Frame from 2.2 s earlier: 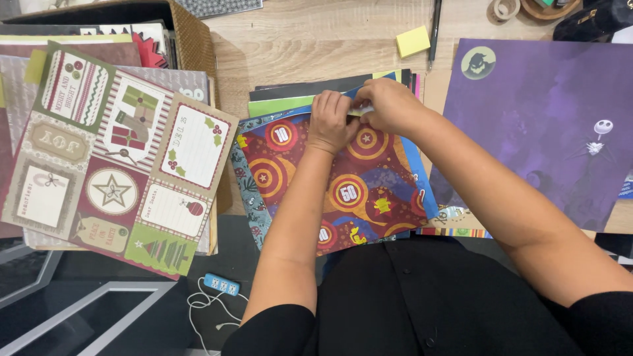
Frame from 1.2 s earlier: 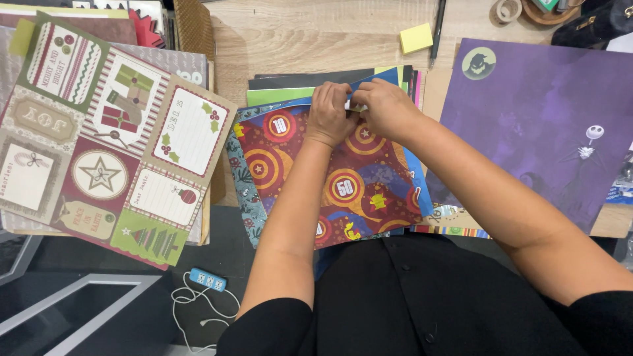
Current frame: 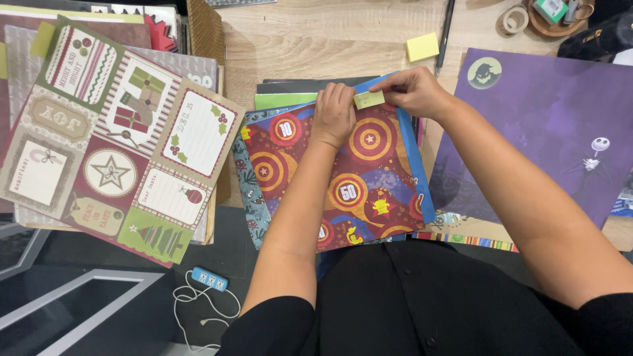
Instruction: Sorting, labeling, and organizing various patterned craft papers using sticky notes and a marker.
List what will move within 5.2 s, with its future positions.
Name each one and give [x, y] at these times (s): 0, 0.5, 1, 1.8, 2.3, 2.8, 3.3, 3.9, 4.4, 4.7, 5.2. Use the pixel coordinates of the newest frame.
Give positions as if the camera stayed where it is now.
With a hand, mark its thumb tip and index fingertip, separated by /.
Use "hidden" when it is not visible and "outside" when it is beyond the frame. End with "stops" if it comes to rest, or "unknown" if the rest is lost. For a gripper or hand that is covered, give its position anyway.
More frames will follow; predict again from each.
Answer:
red target-patterned paper set: [334, 175] [334, 172] [334, 173] [361, 189] [410, 158] [407, 165] [404, 134] [354, 174] stops
yellow sticky note with writing: [369, 99] [366, 79] [367, 80] [391, 38] [394, 40] [394, 40] [394, 40] [394, 40] [387, 32] [382, 29] [383, 21]
left hand: [348, 104]/[353, 98] [355, 111]/[350, 73] [357, 112]/[354, 84] [346, 152]/[363, 151] [244, 179]/[227, 165] [297, 184]/[285, 181] [285, 152]/[273, 137] [346, 107]/[348, 101] [349, 113]/[354, 103] [349, 114]/[355, 103] [349, 116]/[365, 100]
right hand: [384, 97]/[370, 89] [371, 79]/[374, 81] [378, 73]/[378, 73] [395, 51]/[396, 42] [572, 227]/[495, 161] [453, 156]/[457, 140] [447, 143]/[453, 135] [459, 228]/[442, 233] [386, 48]/[397, 28] [382, 45]/[394, 24] [394, 50]/[389, 28]

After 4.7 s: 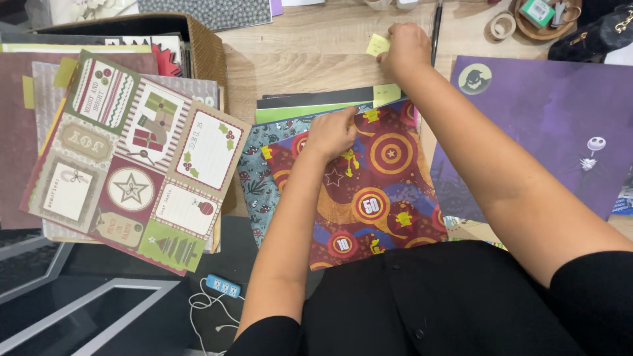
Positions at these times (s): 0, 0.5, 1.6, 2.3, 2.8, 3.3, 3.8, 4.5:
red target-patterned paper set: [354, 186] [355, 188] [354, 191] [353, 190] [355, 189] [355, 189] [355, 190] [398, 163]
yellow sticky note with writing: [377, 45] [378, 39] [384, 112] [384, 114] [386, 114] [388, 113] [380, 119] [464, 94]
left hand: [349, 127]/[355, 115] [350, 128]/[364, 113] [348, 128]/[364, 113] [348, 128]/[364, 114] [349, 128]/[366, 113] [349, 129]/[366, 116] [354, 128]/[369, 116] [295, 196]/[284, 166]
right hand: [379, 59]/[390, 39] [390, 64]/[385, 43] [389, 106]/[386, 104] [387, 107]/[384, 104] [386, 104]/[384, 106] [388, 108]/[388, 105] [383, 118]/[390, 117] [473, 81]/[471, 82]

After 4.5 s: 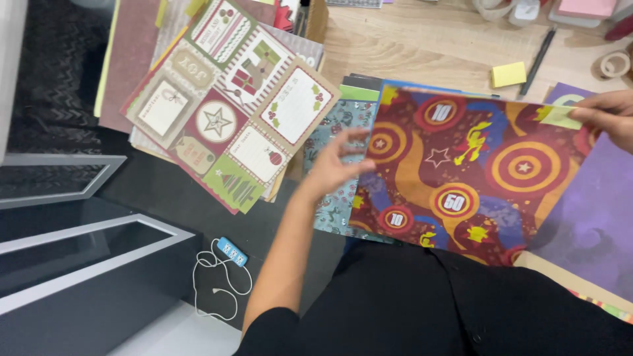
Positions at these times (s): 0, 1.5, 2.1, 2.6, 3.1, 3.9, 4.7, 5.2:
red target-patterned paper set: [460, 173] [104, 171] [156, 219] [293, 208] [223, 141] [231, 122] [222, 110] [225, 106]
yellow sticky note with writing: [562, 117] [7, 101] [96, 153] [153, 99] [220, 36] [200, 20] [165, 29] [165, 15]
Christmas-patterned paper stack: [230, 104] [242, 95] [249, 107] [251, 111] [314, 104] [154, 73] [290, 151] [136, 77]
left hand: [375, 164]/[369, 135] [153, 247]/[144, 236] [177, 273]/[178, 262] [231, 249]/[228, 239] [191, 196]/[187, 186] [188, 183]/[186, 185] [178, 167]/[168, 171] [162, 168]/[156, 168]
right hand: [569, 110]/[566, 111] [217, 7]/outside [204, 12]/[212, 10] [221, 25]/[214, 15] [207, 30]/[205, 20] [200, 34]/[195, 30] [165, 35]/[168, 25] [170, 25]/outside

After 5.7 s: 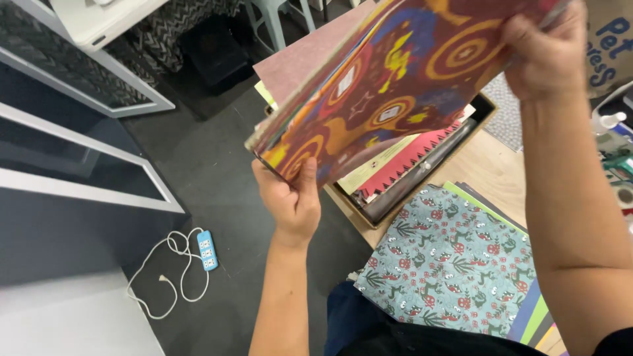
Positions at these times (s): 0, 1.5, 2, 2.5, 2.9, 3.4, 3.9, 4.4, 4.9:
red target-patterned paper set: [396, 84] [384, 104] [357, 127] [367, 122] stops
Christmas-patterned paper stack: [312, 84] [343, 68] hidden hidden hidden hidden hidden hidden hidden
teal floral-patterned paper set: [453, 265] [453, 265] [453, 265] [453, 265] [469, 267] [465, 268] [464, 266] [485, 278] [479, 273]
left hand: [310, 163]/[285, 156] [335, 142]/[320, 129] [332, 148]/[320, 141] [350, 171]/[318, 167] [484, 256]/[513, 217] [492, 241]/[503, 216] [508, 223]/[512, 218] [547, 262]/[565, 241] [551, 244]/[554, 242]

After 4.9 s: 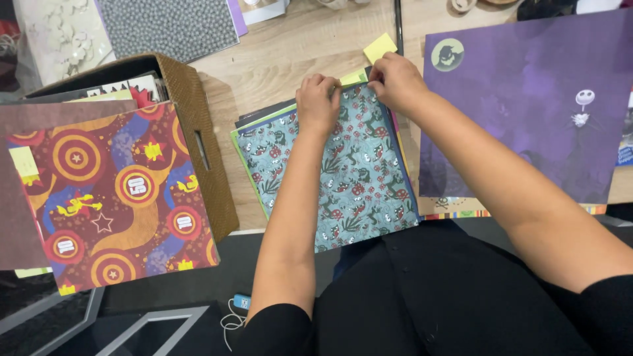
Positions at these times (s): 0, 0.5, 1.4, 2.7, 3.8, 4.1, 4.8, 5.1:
teal floral-patterned paper set: [331, 168] [330, 167] [330, 162] [151, 176] [118, 198] [113, 208] stops
black paper with cartoon cars: [301, 94] [301, 94] [301, 94] [301, 94] [333, 193] [333, 190] [331, 191] [337, 224]
red and white plaid car-patterned paper: hidden hidden hidden hidden [306, 127] [306, 127] [298, 144] [318, 201]
left hand: [339, 89]/[339, 85] [335, 99]/[341, 91] [272, 157]/[234, 142] [144, 251]/[127, 248] [115, 250]/[64, 304] [269, 206]/[237, 190] [276, 184]/[249, 178] [275, 198]/[257, 177]
right hand: [369, 85]/[371, 81] [364, 80]/[368, 80] [371, 103]/[376, 82] unknown

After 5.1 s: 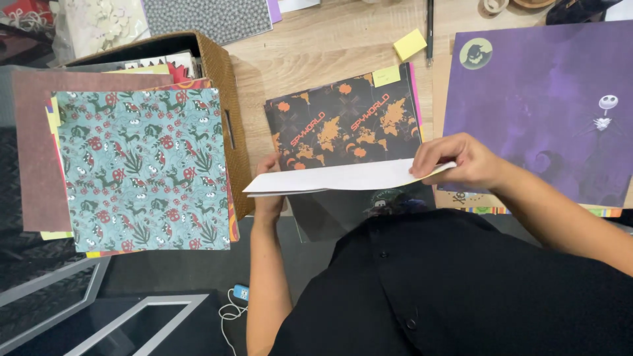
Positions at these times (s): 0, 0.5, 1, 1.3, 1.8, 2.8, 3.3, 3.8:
black paper with cartoon cars: [351, 210] [362, 201] [341, 217] [364, 199] [104, 190] [148, 168] stops
red and white plaid car-patterned paper: [341, 177] [362, 173] [355, 197] [255, 231] [19, 313] [66, 208] stops
black and orange Spyworld paper: [343, 124] [343, 124] [340, 176] [379, 174] hidden hidden hidden hidden
dark skull-patterned paper: hidden hidden [342, 122] [342, 122] [347, 154] [385, 200] stops
purple Jack Skellington paper: [542, 114] [542, 114] [542, 114] [542, 114] [542, 114] [542, 114] [519, 116] hidden
left hand: [294, 177]/[277, 156] [300, 201]/[299, 195] [280, 177]/[276, 168] [302, 198]/[303, 189] [106, 259]/[103, 252] [355, 158]/[375, 163] [342, 174]/[365, 178] [339, 180]/[363, 182]
right hand: [421, 181]/[420, 174] [393, 86]/[389, 62] [434, 167]/[435, 162] [391, 78]/[386, 77] [388, 83]/[389, 78] [527, 134]/[559, 107] [593, 109]/outside unknown

